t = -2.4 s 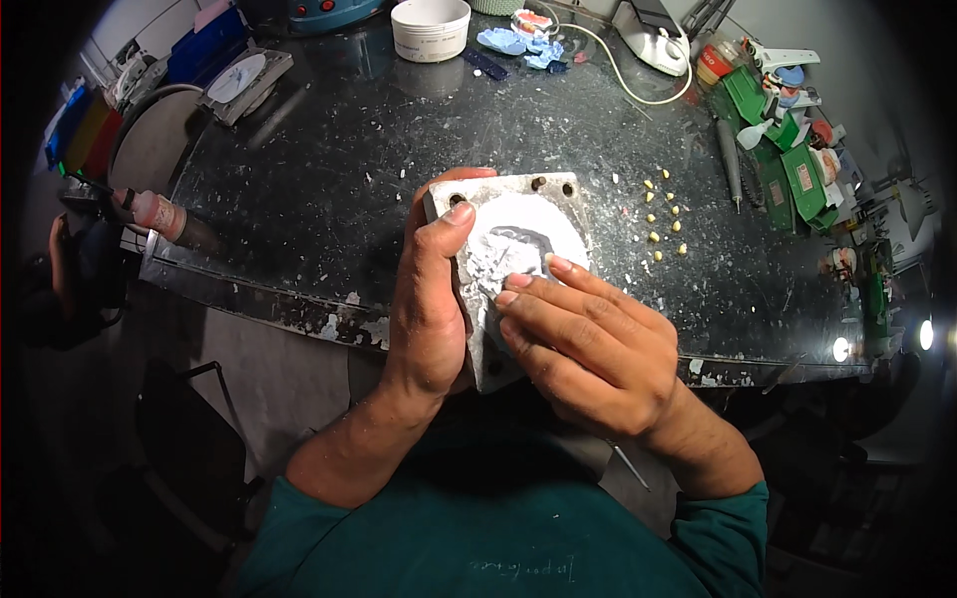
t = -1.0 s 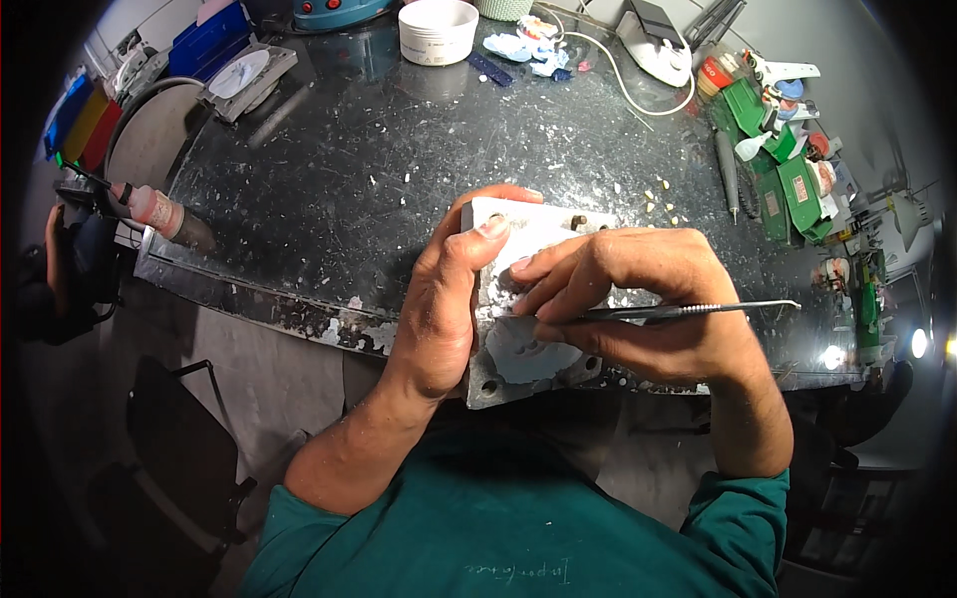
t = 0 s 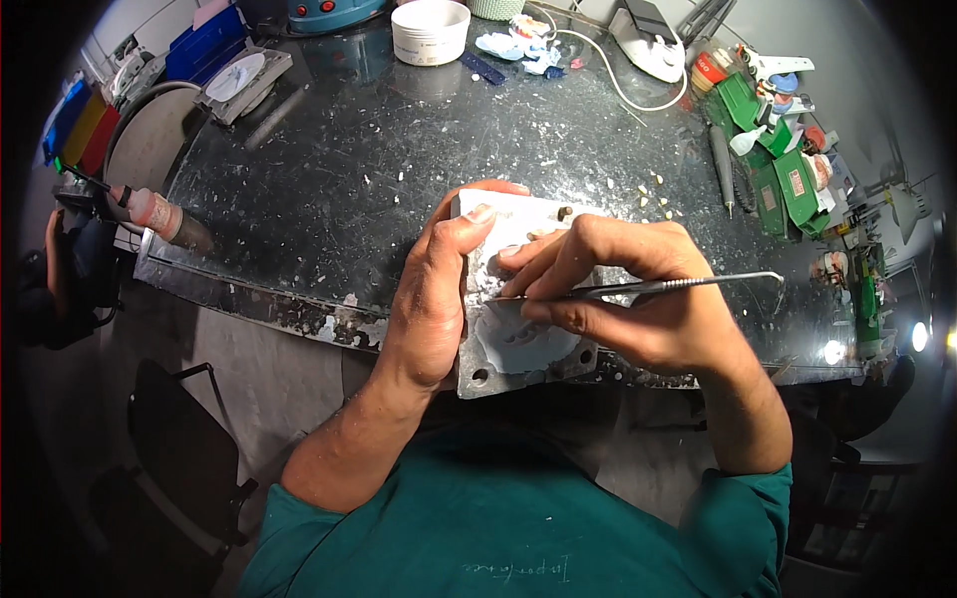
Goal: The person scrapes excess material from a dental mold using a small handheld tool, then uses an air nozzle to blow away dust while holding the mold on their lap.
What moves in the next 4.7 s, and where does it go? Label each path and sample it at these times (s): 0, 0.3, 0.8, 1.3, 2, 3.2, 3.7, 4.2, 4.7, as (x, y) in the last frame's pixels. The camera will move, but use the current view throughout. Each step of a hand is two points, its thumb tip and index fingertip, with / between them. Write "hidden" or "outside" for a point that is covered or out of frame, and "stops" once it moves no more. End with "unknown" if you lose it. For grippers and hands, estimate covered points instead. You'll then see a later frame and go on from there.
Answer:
square metal dental flask with white plaster mold: (526, 290) (525, 289) (525, 292) (523, 289) (520, 285) (525, 296) (499, 269) stops
thin metal carving tool: (636, 287) (631, 296) (633, 292) (620, 340) (626, 295) (679, 259) (628, 421) (557, 421) (561, 423)
left hand: (469, 216)/(523, 201) (469, 215)/(516, 198) (468, 216)/(517, 199) (463, 204)/(515, 191) (466, 201)/(518, 193) (488, 204)/(539, 202) (414, 223)/(455, 183) (411, 239)/(436, 187) (411, 237)/(431, 189)
right hand: (539, 326)/(554, 309) (535, 326)/(544, 306) (532, 327)/(560, 312) (541, 327)/(543, 307) (550, 319)/(557, 296) (576, 263)/(584, 241) (537, 364)/(557, 361) (505, 381)/(518, 379) (500, 383)/(513, 375)

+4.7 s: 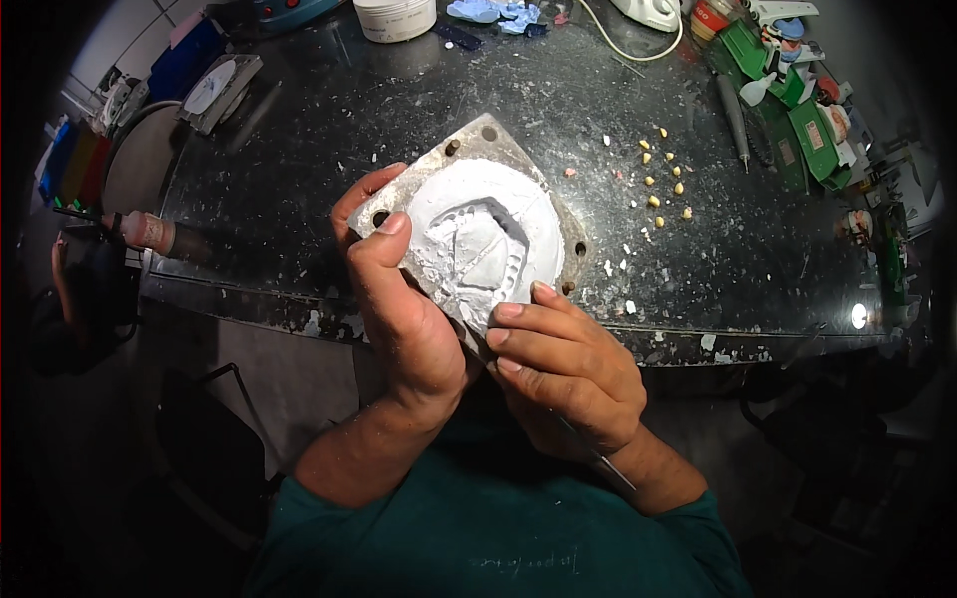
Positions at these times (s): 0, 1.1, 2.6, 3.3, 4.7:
square metal dental flask with white plaster mold: (476, 241) (476, 243) (471, 247) (476, 257) (488, 289)
thin metal carving tool: (556, 413) (552, 411) (603, 401) (634, 382) (679, 354)
left hand: (376, 222)/(397, 168) (372, 216)/(397, 163) (349, 206)/(396, 158) (380, 180)/(439, 148) (402, 191)/(464, 169)
right hand: (488, 369)/(499, 362) (493, 371)/(503, 363) (549, 359)/(558, 359) (566, 367)/(574, 359) (604, 338)/(624, 324)

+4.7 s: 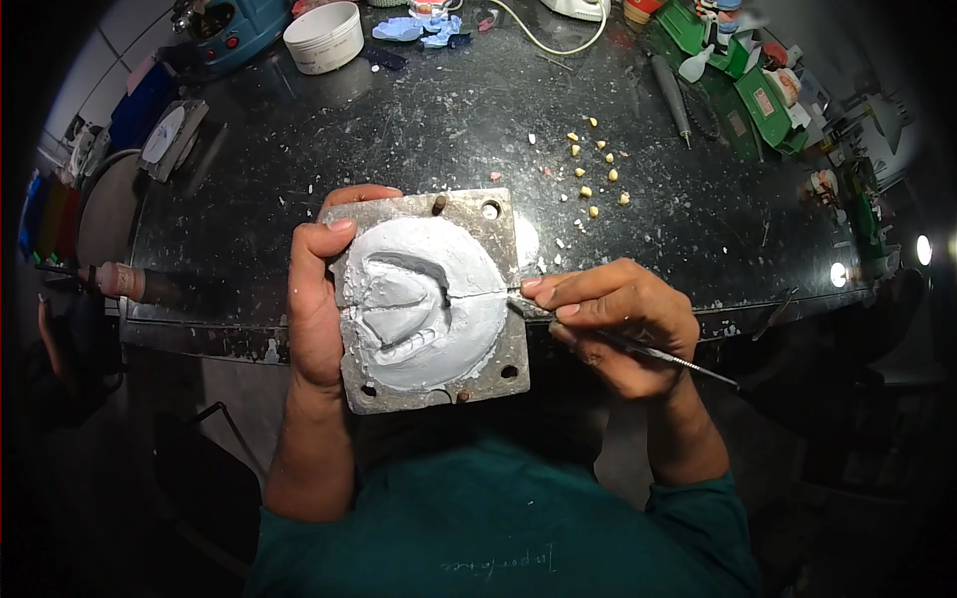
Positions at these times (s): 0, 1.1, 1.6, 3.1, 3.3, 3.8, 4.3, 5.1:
square metal dental flask with white plaster mold: (425, 300) (416, 289) (391, 435) (412, 395) (409, 389) (407, 377) (410, 379) (418, 388)
thin metal carving tool: (624, 342) hidden (697, 282) stops
metal air blow gun with hose: hidden hidden (704, 347) (721, 337) (718, 399) (520, 512) (432, 475) (433, 416)
left hand: (332, 218)/(390, 188) (312, 226)/(367, 184) (314, 407)/(365, 379) (362, 369)/(401, 362) (357, 367)/(397, 361) (358, 364)/(393, 350) (362, 362)/(399, 351) (371, 358)/(412, 353)
right hand: (545, 335)/(559, 319) (733, 283)/(737, 265) (682, 353)/(726, 357) (709, 335)/(713, 327) (741, 391)/(736, 378) (509, 520)/(524, 504) (430, 483)/(443, 470) (418, 431)/(436, 417)

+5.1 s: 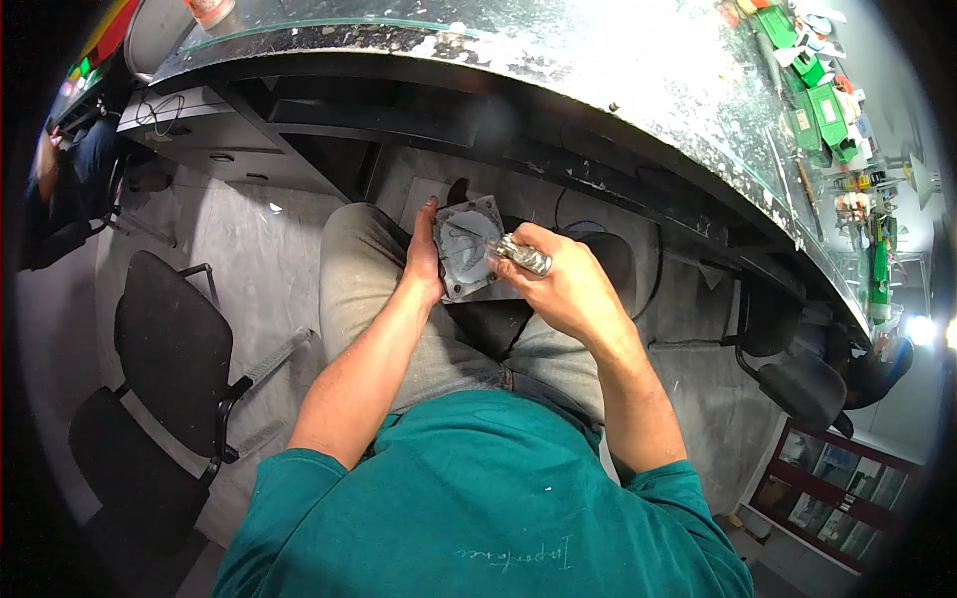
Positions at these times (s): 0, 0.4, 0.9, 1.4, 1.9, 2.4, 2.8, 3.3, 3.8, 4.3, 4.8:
square metal dental flask with white plaster mold: (470, 247) (458, 231) (455, 220) (449, 227) (463, 237) (465, 236) (466, 237) (462, 232) (469, 240) stops
metal air blow gun with hose: (513, 253) (555, 362) (658, 388) (720, 361) (528, 313) (533, 314) (522, 317) (576, 291) (539, 257) (517, 256) (499, 271)
left hand: (430, 199)/(473, 208) (422, 206)/(453, 204) (410, 201)/(445, 194) (409, 197)/(446, 197) (423, 193)/(447, 201) (426, 191)/(449, 201) (421, 192)/(448, 197) (415, 192)/(453, 196) (432, 198)/(461, 202) stops
right hand: (493, 265)/(512, 258) (532, 403)/(542, 377) (639, 423)/(635, 398) (700, 368)/(718, 365) (514, 321)/(530, 303) (513, 325)/(532, 311) (501, 324)/(519, 309) (556, 298)/(575, 288) (522, 267)/(540, 256) (498, 263)/(519, 250) (483, 280)/(501, 265)

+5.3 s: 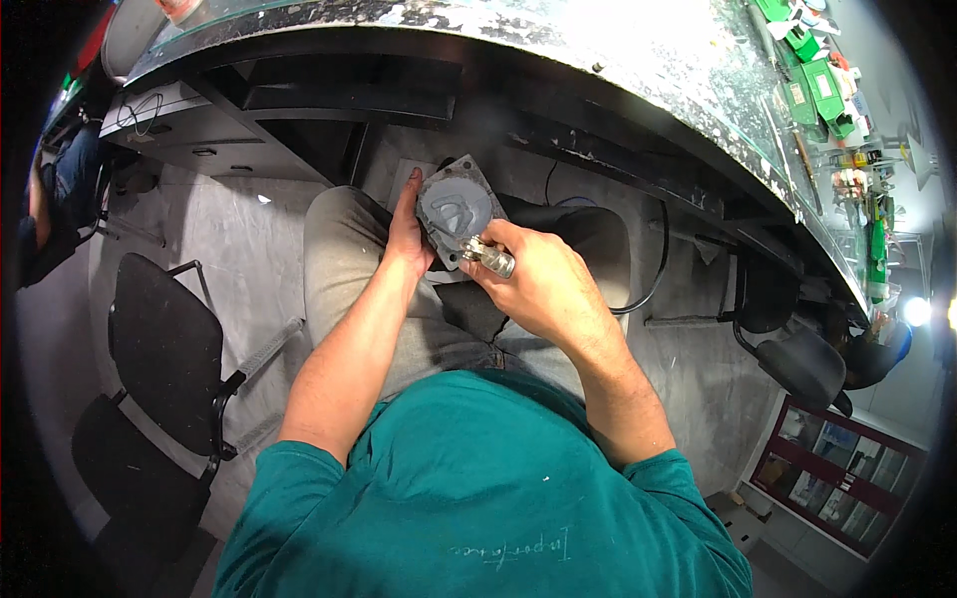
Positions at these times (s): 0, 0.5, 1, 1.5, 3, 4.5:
square metal dental flask with white plaster mold: (459, 211) (460, 212) (457, 212) (457, 210) (429, 203) (457, 207)
metal air blow gun with hose: (484, 254) (504, 240) (514, 242) (512, 253) (560, 277) (592, 270)
left hand: (413, 169)/(455, 177) (412, 170)/(451, 174) (409, 171)/(444, 174) (408, 170)/(448, 173) (400, 175)/(430, 164) (417, 170)/(456, 173)
right hand: (470, 268)/(489, 253) (486, 252)/(507, 240) (499, 253)/(520, 243) (492, 266)/(513, 253) (530, 287)/(548, 280) (562, 271)/(580, 259)

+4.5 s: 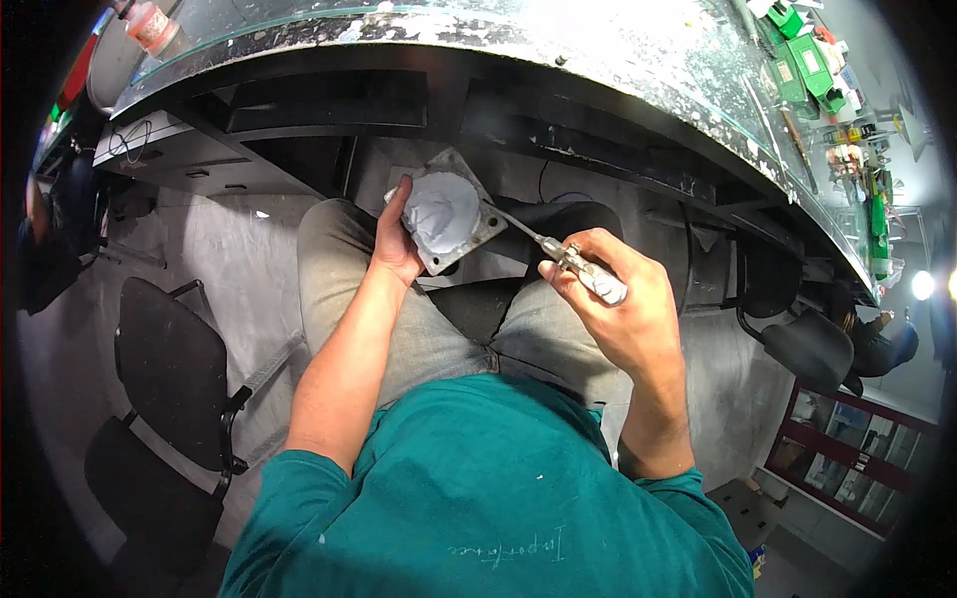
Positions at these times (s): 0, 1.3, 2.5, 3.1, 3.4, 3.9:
square metal dental flask with white plaster mold: (446, 212) (451, 219) (452, 216) (439, 229) (426, 248) (347, 182)
metal air blow gun with hose: (579, 268) (532, 264) (531, 247) (662, 293) (612, 290) (704, 302)
left hand: (403, 178)/(442, 178) (415, 183)/(439, 171) (413, 179)/(439, 168) (315, 237)/(376, 175) (270, 300)/(331, 198) (185, 234)/(264, 136)
right hand: (547, 271)/(566, 257) (516, 269)/(535, 256) (507, 257)/(526, 239) (647, 290)/(653, 279) (596, 293)/(610, 271) (705, 306)/(700, 286)

